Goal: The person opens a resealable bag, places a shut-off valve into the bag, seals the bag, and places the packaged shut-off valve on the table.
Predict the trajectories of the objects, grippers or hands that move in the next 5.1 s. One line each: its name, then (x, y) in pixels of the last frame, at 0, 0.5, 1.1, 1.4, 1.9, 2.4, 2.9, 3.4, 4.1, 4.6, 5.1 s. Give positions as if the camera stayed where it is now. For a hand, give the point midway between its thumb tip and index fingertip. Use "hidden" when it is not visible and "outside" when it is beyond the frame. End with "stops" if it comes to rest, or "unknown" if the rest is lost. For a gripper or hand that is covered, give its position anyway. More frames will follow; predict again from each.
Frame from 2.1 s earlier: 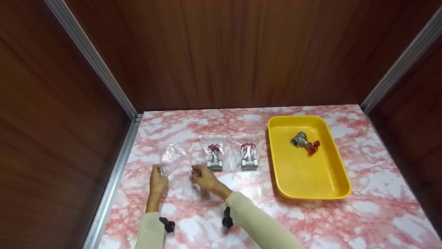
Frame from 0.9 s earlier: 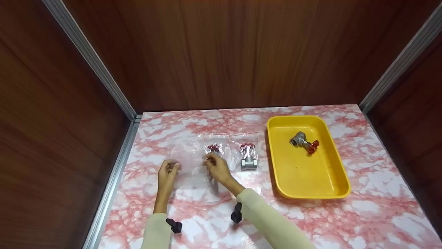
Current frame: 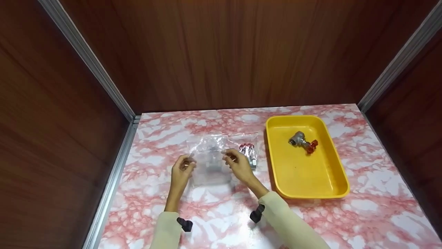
clear resealable plastic bag: (210, 161) (218, 162) (226, 163) (227, 164) (229, 166) (232, 170) (235, 176) (238, 176) (241, 176) (240, 175) (236, 174)
left hand: (197, 156) (203, 153) (214, 154) (216, 154) (218, 152) (234, 157) (242, 159) (243, 163) (246, 170) (236, 169) (230, 165)
right hand: (226, 153) (235, 157) (243, 155) (245, 158) (248, 165) (248, 167) (247, 172) (247, 169) (253, 164) (258, 164) (260, 165)

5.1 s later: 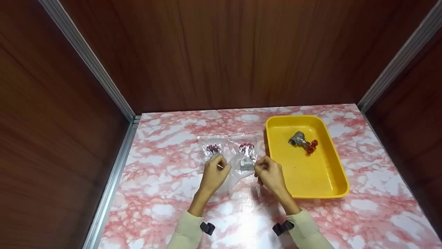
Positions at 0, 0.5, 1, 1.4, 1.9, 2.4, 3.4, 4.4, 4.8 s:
left hand: (230, 165) (236, 165) (238, 172) (238, 172) (236, 173) stops
right hand: (259, 164) (257, 168) (259, 166) (258, 164) (260, 159) (269, 151) (289, 138) (302, 138) (302, 136)

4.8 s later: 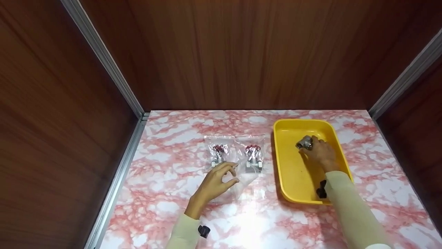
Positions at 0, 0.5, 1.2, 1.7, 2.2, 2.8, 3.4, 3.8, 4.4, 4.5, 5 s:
metal shut-off valve with red handwheel: (309, 145) (310, 147) (312, 149) (311, 150) (314, 149) (312, 148) (305, 148) (300, 150) (293, 155) (291, 156) (282, 159)
right hand: (310, 141) (310, 144) (311, 148) (311, 148) (312, 147) (310, 145) (305, 146) (299, 148) (291, 153) (289, 153) (282, 157)

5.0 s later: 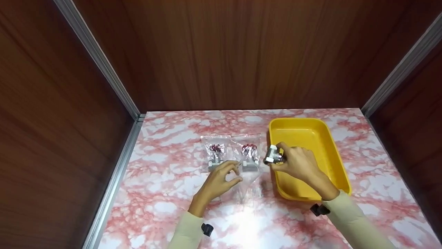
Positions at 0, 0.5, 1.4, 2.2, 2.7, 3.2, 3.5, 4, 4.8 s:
clear resealable plastic bag: (243, 177) (244, 178) (244, 182) (243, 186) (242, 189) (243, 192) stops
metal shut-off valve with red handwheel: (278, 156) (267, 161) (256, 173) (255, 180) (253, 180) stops
left hand: (243, 175) (245, 175) (249, 179) (251, 183) (251, 184) (252, 187) (252, 188) (251, 188) (253, 178)
right hand: (278, 155) (267, 160) (259, 174) (260, 179) (256, 182) stops

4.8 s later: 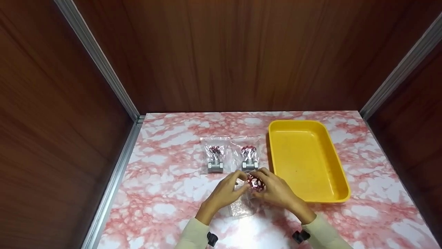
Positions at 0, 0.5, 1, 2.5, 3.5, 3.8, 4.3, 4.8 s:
clear resealable plastic bag: (244, 195) (247, 197) (249, 198) (251, 191) (250, 185) stops
left hand: (252, 179) (251, 171) (255, 172) (244, 173) (243, 168) (243, 169) (239, 167) (238, 168)
right hand: (255, 181) (257, 183) (259, 183) (268, 176) (270, 170) (270, 171) (272, 171) (258, 166)

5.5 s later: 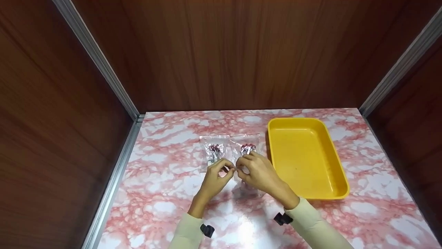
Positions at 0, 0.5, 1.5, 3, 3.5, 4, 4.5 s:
right hand: (241, 166) (242, 166) (249, 166) (254, 167) (255, 167) (261, 168) (260, 168)

